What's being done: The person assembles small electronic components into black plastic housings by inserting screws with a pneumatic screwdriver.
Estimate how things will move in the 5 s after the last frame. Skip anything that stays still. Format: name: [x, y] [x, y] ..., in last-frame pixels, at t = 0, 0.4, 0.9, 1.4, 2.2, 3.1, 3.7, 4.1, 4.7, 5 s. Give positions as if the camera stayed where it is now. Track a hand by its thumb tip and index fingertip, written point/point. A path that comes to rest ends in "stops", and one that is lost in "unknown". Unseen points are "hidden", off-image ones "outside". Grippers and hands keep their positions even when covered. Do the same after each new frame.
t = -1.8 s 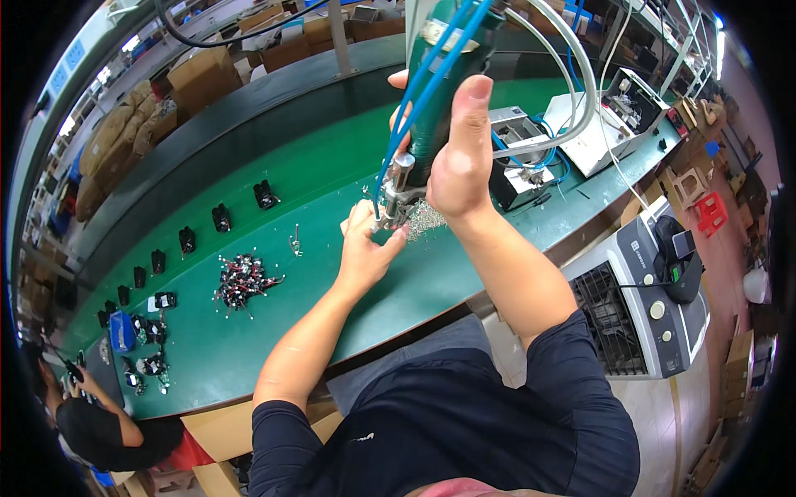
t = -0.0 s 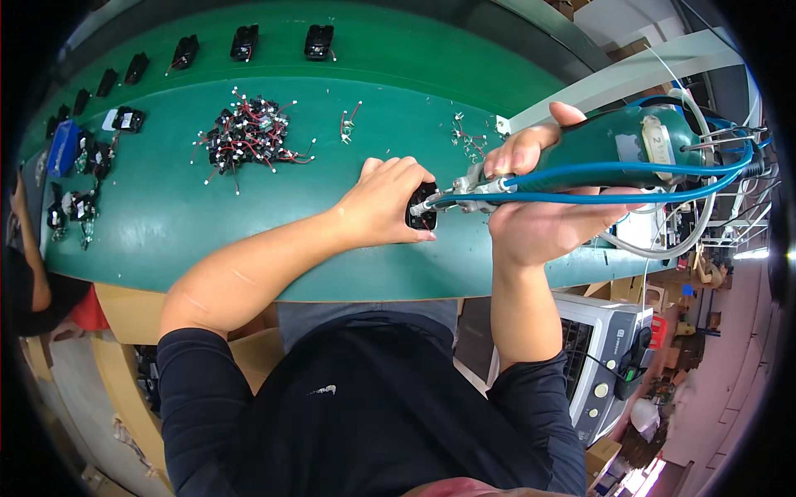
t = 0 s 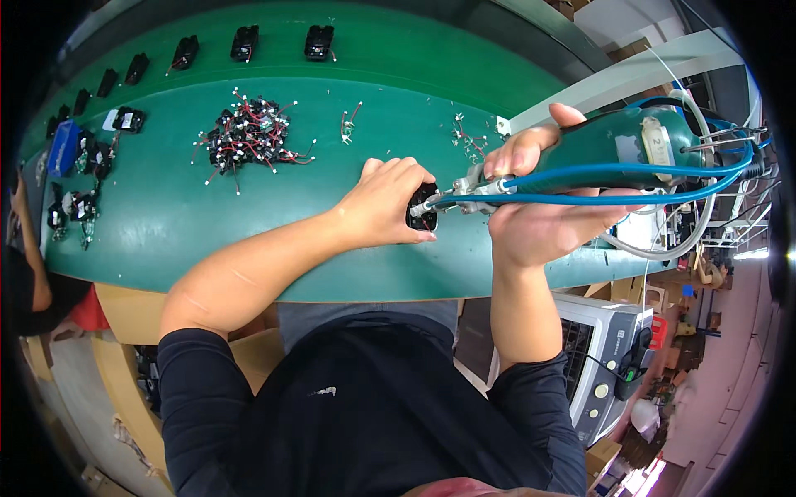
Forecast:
green pneumatic screwdriver: [597, 152] [583, 157] [655, 151] [601, 175] [590, 83] stops
black plastic housing: [423, 206] [422, 207] [413, 138] [395, 104] [359, 43] stops
black plastic housing: hidden hidden hidden hidden hidden hidden hidden [207, 333] [323, 266] [346, 283]
small wired circuit board: hidden hidden hidden hidden [273, 138] [334, 171] [383, 204] [397, 216] [411, 240] [407, 256]
left hand: [425, 241]/[430, 184] [427, 240]/[430, 186] [415, 162]/[415, 108] [397, 78]/[409, 25] [205, 376]/[194, 371] [218, 369]/[210, 361] [183, 383]/[176, 373] [174, 337]/[199, 315] [277, 267]/[325, 227] [352, 322]/[346, 231]
right hand: [648, 227]/[552, 103] [632, 224]/[537, 116] [732, 212]/[672, 98] [651, 236]/[612, 151] [274, 152]/[273, 129] [335, 180]/[336, 140] [373, 204]/[376, 193] [377, 224]/[388, 210] [396, 242]/[399, 230] [411, 255]/[412, 247]

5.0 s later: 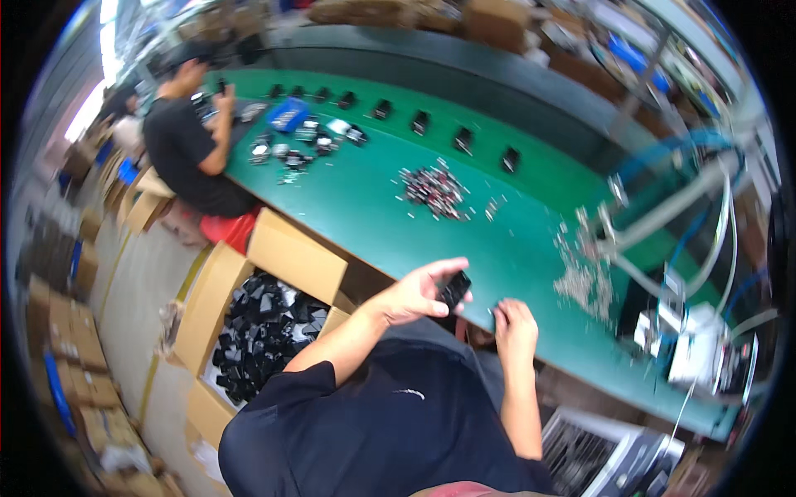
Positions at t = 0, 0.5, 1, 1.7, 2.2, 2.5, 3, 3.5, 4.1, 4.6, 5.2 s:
green pneumatic screwdriver: [659, 189] [659, 189] [659, 189] [659, 189] [659, 189] [659, 189] [659, 189] [628, 249] [609, 255] [639, 238] [597, 231]
black plastic housing: [453, 290] [501, 279] [496, 276] [504, 271] [503, 277] stops
small wired circuit board: [496, 311] [496, 285] [490, 283] [498, 275] [501, 283] [497, 286] [501, 286] hidden hidden hidden hidden
left hand: [445, 311]/[466, 263] [488, 308]/[507, 261] [485, 303]/[505, 257] [491, 298]/[511, 256] [494, 299]/[511, 261] [491, 302]/[510, 266] [498, 305]/[512, 263] [500, 305]/[502, 281] [499, 307]/[505, 283] [499, 306]/[511, 263] [499, 309]/[514, 266]
right hand: [499, 311]/[502, 305] [495, 299]/[501, 290] [493, 294]/[496, 283] [499, 288]/[503, 278] [503, 291]/[507, 289] [501, 293]/[504, 294] [662, 274]/[697, 263] [643, 274]/[602, 210] [611, 286]/[577, 233] [661, 287]/[613, 200] [605, 274]/[571, 221]

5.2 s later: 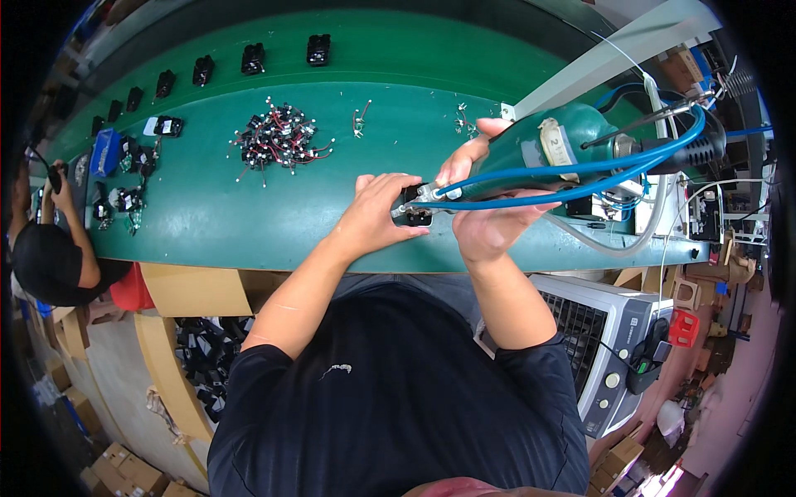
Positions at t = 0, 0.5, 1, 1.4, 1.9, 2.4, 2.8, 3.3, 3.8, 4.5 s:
green pneumatic screwdriver: [541, 152] [637, 124] [622, 160] [608, 139] stops
black plastic housing: [417, 205] [418, 200] [389, 49] [351, 45] stops
black plastic housing: hidden hidden hidden hidden hidden hidden [220, 336] [223, 310] [381, 202] [395, 209]
small wired circuit board: hidden hidden hidden hidden [306, 161] [316, 157] [334, 150] [411, 192] [427, 220] [406, 222]
left hand: [422, 235]/[420, 180] [421, 226]/[421, 170] [385, 69]/[388, 36] [237, 215]/[232, 202] [262, 344]/[237, 339] [244, 318]/[221, 316] [218, 330]/[213, 332] [207, 325]/[209, 292] [380, 223]/[380, 165] [401, 239]/[395, 177]
right hand: [564, 213]/[482, 119] [677, 192]/[582, 65] [556, 176]/[593, 130] [416, 177]/[430, 157] [314, 164]/[310, 150] [315, 166]/[315, 148] [324, 158]/[324, 137] [401, 199]/[403, 185] [429, 231]/[433, 222] [418, 232]/[419, 223]

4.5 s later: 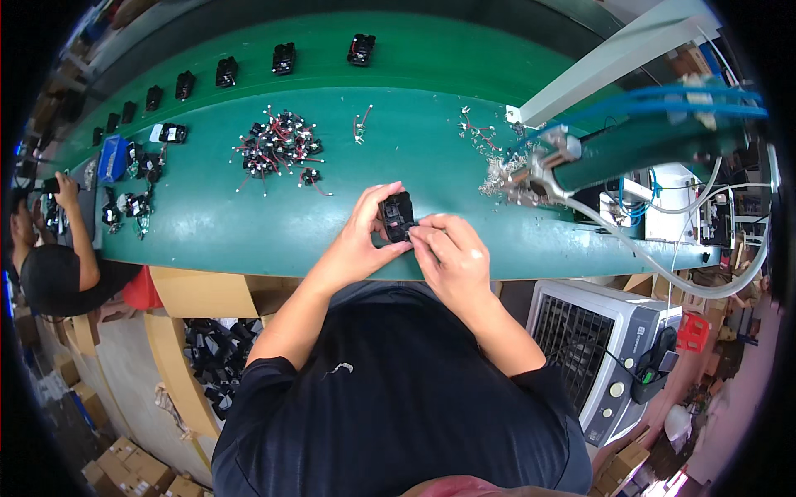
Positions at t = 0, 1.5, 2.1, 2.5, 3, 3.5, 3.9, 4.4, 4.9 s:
green pneumatic screwdriver: [634, 143] [634, 143] [634, 143] [602, 73] [567, 166] [550, 164] [633, 156] [539, 151] [576, 138]
black plastic housing: [397, 216] [411, 213] [412, 208] stops
small wired circuit board: [407, 230] [411, 218] [411, 214] [415, 210] hidden hidden hidden hidden hidden
left hand: [403, 246]/[397, 184] [412, 231]/[419, 189] [416, 231]/[416, 185] [422, 233]/[415, 194] [424, 236]/[413, 212] [425, 236]/[413, 212] [423, 236]/[414, 180] [424, 239]/[416, 174] [426, 239]/[414, 174]
right hand: [419, 240]/[420, 232] [415, 227]/[419, 224] [423, 226]/[423, 206] [629, 51]/[603, 34] [591, 239]/[503, 115] [574, 234]/[490, 124] [681, 238]/[558, 72] [565, 219]/[476, 109] [628, 207]/[511, 88]

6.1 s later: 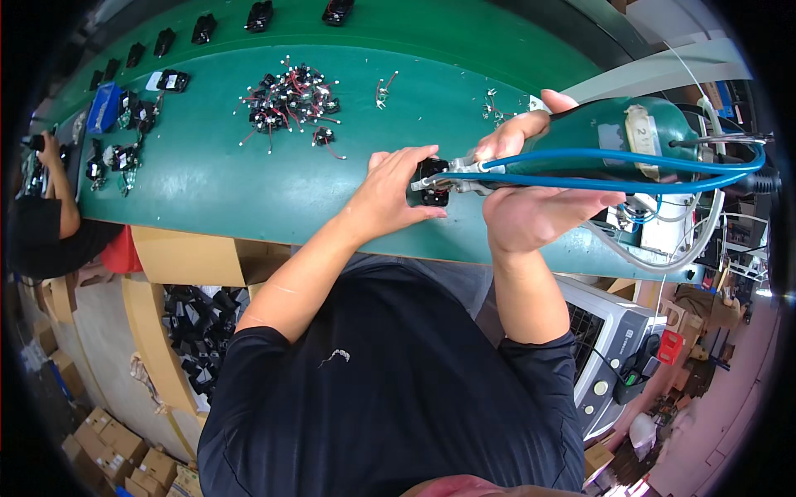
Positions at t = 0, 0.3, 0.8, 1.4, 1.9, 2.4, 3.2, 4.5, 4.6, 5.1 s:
green pneumatic screwdriver: [597, 147] [579, 152] [712, 175] [670, 117] stops
black plastic housing: [433, 181] [429, 183] [443, 119] [399, 11] stops
small wired circuit board: [323, 137] [323, 137] [323, 137] [323, 137] [348, 123] [384, 140] [433, 212] [419, 200] stops
left hand: [440, 217]/[436, 146] [436, 219]/[435, 147] [438, 145]/[448, 82] [388, 32]/outside [199, 322]/[196, 316] [206, 307]/[188, 315] [383, 202]/[406, 195] [411, 214]/[426, 162] stops
right hand: [635, 214]/[533, 87] [615, 212]/[521, 99] [736, 227]/[709, 112] [586, 212]/[662, 190] [339, 127]/[344, 114] [379, 142]/[375, 129] [442, 225]/[444, 206] [422, 209]/[424, 201] stops

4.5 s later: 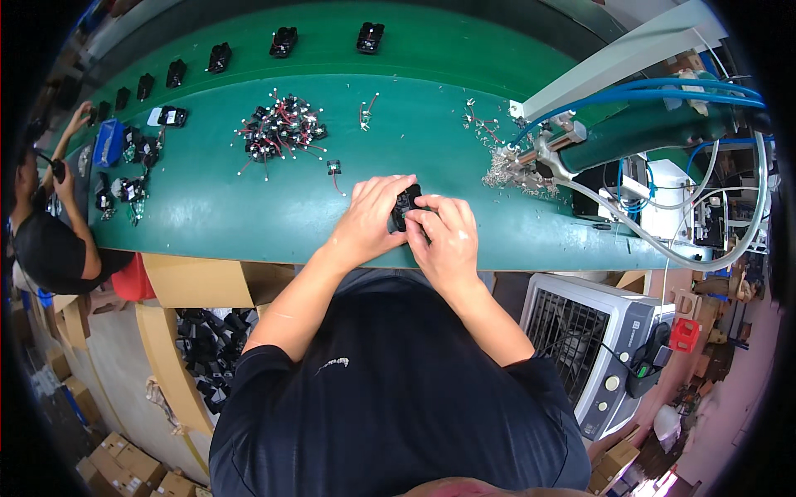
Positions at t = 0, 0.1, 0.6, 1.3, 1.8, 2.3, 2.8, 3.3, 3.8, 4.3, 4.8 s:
green pneumatic screwdriver: [634, 134] [634, 134] [634, 134] [634, 134] [634, 134] [595, 152] [556, 157] [541, 151] [542, 139] [521, 147] [656, 132]
black plastic housing: [405, 206] [405, 206] [407, 207] [400, 209] [406, 198] [409, 202] [409, 201] [409, 202] [410, 207] [407, 208] [409, 109]
left hand: [405, 228]/[413, 177] [404, 228]/[412, 176] [405, 227]/[414, 179] [404, 229]/[413, 185] [416, 232]/[406, 172] [420, 234]/[410, 174] [421, 235]/[411, 175] [420, 234]/[412, 176] [421, 236]/[413, 178] [419, 238]/[411, 180] [415, 133]/[410, 81]
right hand: [413, 222]/[414, 214] [413, 221]/[414, 214] [410, 222]/[411, 214] [406, 223]/[409, 221] [615, 102]/[660, 94] [640, 222]/[548, 86] [577, 225]/[497, 113] [581, 223]/[500, 114] [578, 203]/[482, 102] [550, 207]/[465, 115] [656, 159]/[655, 96]

